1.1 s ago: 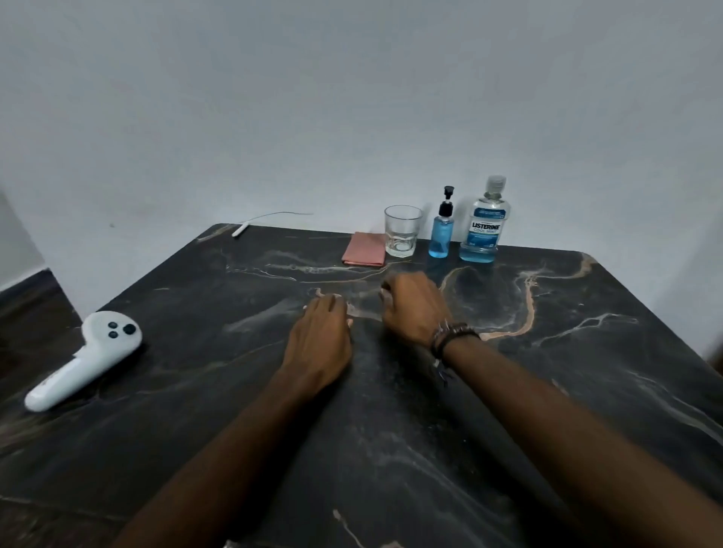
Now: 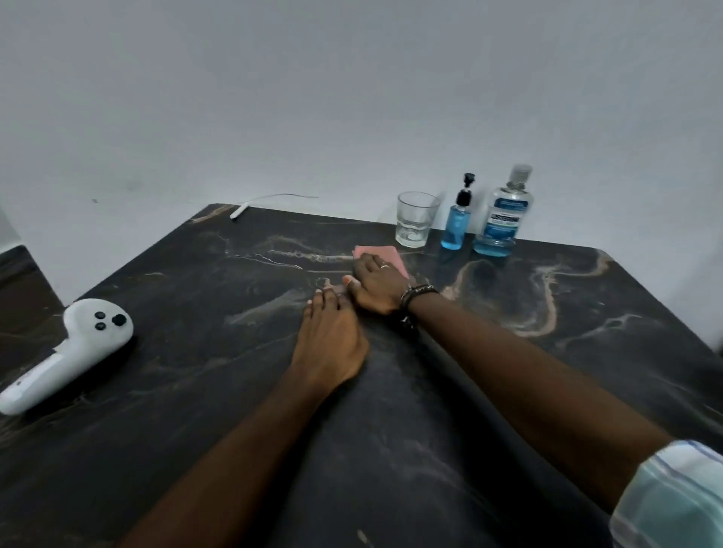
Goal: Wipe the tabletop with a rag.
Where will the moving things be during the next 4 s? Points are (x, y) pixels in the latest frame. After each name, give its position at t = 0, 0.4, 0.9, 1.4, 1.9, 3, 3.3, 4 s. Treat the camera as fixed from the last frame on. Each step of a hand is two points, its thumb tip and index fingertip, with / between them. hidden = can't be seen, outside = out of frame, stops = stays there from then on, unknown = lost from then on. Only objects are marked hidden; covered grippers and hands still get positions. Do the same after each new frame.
folded pink rag: (382, 262) (450, 358) (463, 323) (531, 358) (439, 358) (381, 319) (372, 314) (436, 262)
left hand: (351, 319)/(339, 288) (349, 321)/(335, 306) (352, 321)/(340, 314) (354, 318)/(341, 314) (352, 318)/(349, 315) (355, 297)/(364, 284) (365, 287)/(373, 315) (362, 300)/(357, 306)
right hand: (349, 278)/(362, 260) (418, 391)/(416, 344) (415, 331)/(427, 304) (496, 374)/(499, 336) (383, 374)/(402, 332) (337, 345)/(334, 305) (341, 345)/(329, 320) (407, 274)/(417, 255)

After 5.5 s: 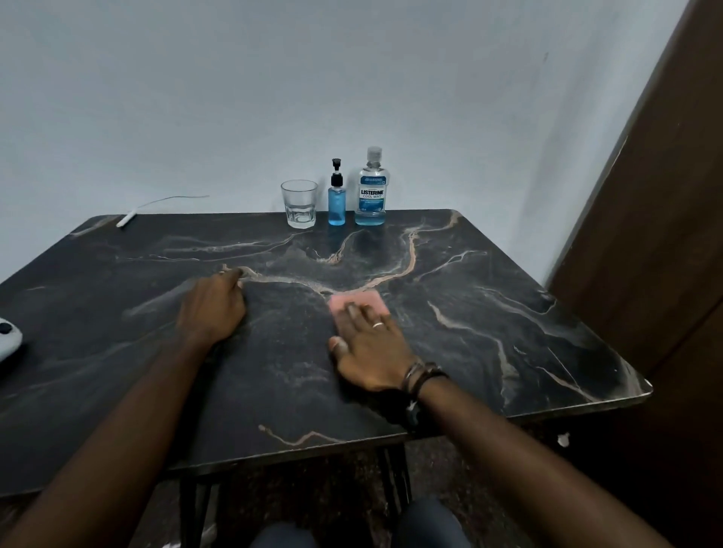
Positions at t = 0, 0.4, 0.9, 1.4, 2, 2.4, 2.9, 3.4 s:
folded pink rag: (361, 313) (440, 295) (300, 345) (258, 311) (256, 245) (256, 242) (265, 222) (261, 223)
left hand: (235, 283)/(240, 270) (238, 281)/(241, 274) (231, 280)/(238, 268) (211, 276)/(217, 264) (210, 280)/(220, 280) (211, 277)/(219, 278) (207, 281)/(220, 274) (210, 278)/(219, 269)
right hand: (334, 336)/(340, 304) (408, 306)/(419, 283) (249, 381)/(269, 329) (215, 336)/(230, 298) (219, 258)/(243, 241) (230, 261)/(253, 248) (240, 238)/(260, 227) (243, 243)/(263, 225)

